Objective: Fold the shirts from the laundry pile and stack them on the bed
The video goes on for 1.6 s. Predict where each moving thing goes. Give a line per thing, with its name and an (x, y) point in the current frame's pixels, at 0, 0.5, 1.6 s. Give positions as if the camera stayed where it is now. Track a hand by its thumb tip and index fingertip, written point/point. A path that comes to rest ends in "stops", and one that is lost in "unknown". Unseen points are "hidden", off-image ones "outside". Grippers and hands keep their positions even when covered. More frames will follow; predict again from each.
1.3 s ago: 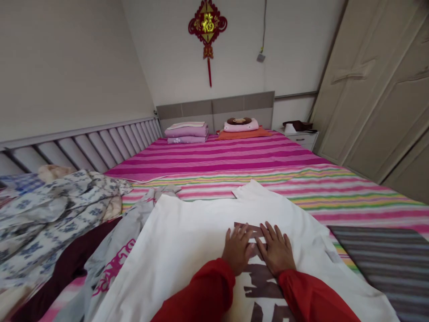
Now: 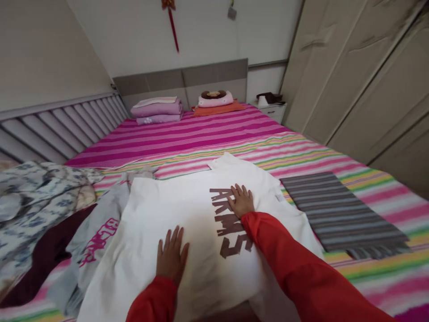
left hand: (184, 242)/(183, 228) (185, 239)/(182, 225) (171, 258)/(170, 241)
right hand: (229, 196)/(232, 186) (222, 204)/(229, 194) (282, 267)/(279, 245)

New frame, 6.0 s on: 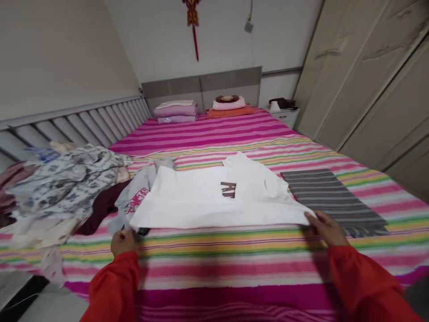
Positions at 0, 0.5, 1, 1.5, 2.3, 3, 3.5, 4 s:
white T-shirt with ARMS print: (214, 197) (217, 200) (218, 201) (219, 202) (218, 207) (216, 200) (217, 201) (212, 209)
gray shirt with pink lettering: (137, 197) (137, 197) (141, 191) (140, 189) (133, 189) (117, 195) stops
left hand: (132, 224)/(128, 235) (147, 226)/(141, 218) (149, 206)/(155, 202) (161, 192)/(167, 186) (158, 189)/(161, 184) (156, 211)/(151, 216) (153, 215)/(150, 219) (137, 227)/(135, 233)
right hand: (303, 213)/(306, 219) (310, 221)/(312, 230) unknown

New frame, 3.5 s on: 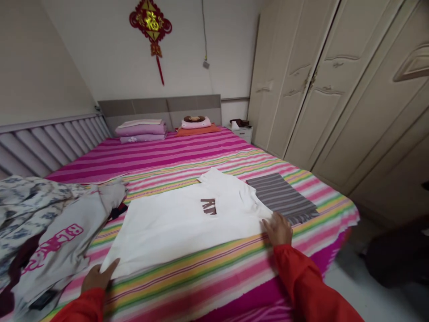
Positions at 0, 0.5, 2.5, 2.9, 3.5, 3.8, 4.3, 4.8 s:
white T-shirt with ARMS print: (194, 219) (191, 229) (195, 229) (190, 229) stops
left hand: (118, 255)/(113, 263) (95, 278)/(92, 289) (131, 248)/(128, 252) (165, 241)/(169, 232) (158, 249)/(156, 237) (123, 259)/(121, 249) (143, 253)/(142, 240) (155, 230)/(156, 222)
right hand: (264, 218)/(269, 213) (269, 223)/(270, 228) (227, 228)/(226, 216) (222, 229)/(221, 218) (245, 221)/(242, 212) (253, 218)/(250, 209) (242, 218)/(241, 209) (228, 218)/(231, 209)

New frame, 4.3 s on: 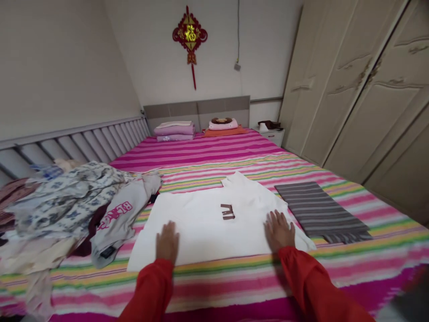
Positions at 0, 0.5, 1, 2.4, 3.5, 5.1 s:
white T-shirt with ARMS print: (214, 224) (214, 224) (214, 224) (214, 224) (215, 220) (222, 229)
left hand: (173, 234)/(173, 224) (183, 218)/(183, 211) (185, 203)/(183, 197) (196, 217)/(193, 213) (196, 220)/(195, 215) (149, 213)/(153, 212)
right hand: (268, 221)/(268, 213) (252, 219)/(255, 212) (253, 220)/(257, 213) (249, 218)/(251, 210) (235, 179)/(239, 175) (271, 226)/(276, 222)

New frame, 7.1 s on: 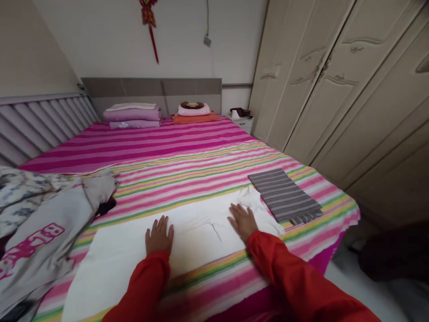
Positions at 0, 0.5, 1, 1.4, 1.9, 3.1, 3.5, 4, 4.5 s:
right hand: (228, 217)/(226, 211) (240, 184)/(244, 183) (244, 184)/(247, 184) (253, 199)/(250, 196) (226, 204)/(228, 196) (257, 213)/(254, 208) (251, 220)/(256, 225) (238, 234)/(234, 227) (219, 237)/(215, 234)

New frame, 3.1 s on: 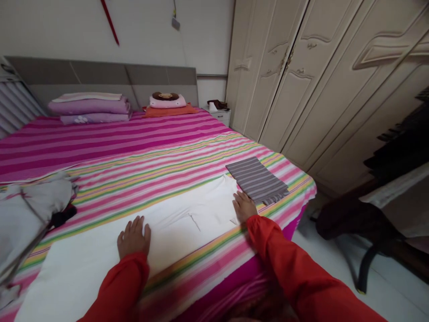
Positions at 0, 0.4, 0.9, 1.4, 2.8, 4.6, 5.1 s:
white T-shirt with ARMS print: (166, 231) (171, 232) (170, 232) (170, 235) (182, 229) (195, 225) (202, 219)
left hand: (145, 225)/(142, 217) (145, 226)/(141, 218) (144, 227)/(142, 218) (145, 226)/(142, 217) (148, 229)/(145, 220) (132, 218)/(128, 221) (160, 215)/(159, 214)
right hand: (235, 200)/(233, 195) (230, 207)/(235, 211) (217, 222)/(214, 216) (200, 227)/(196, 226) (202, 214)/(209, 202) stops

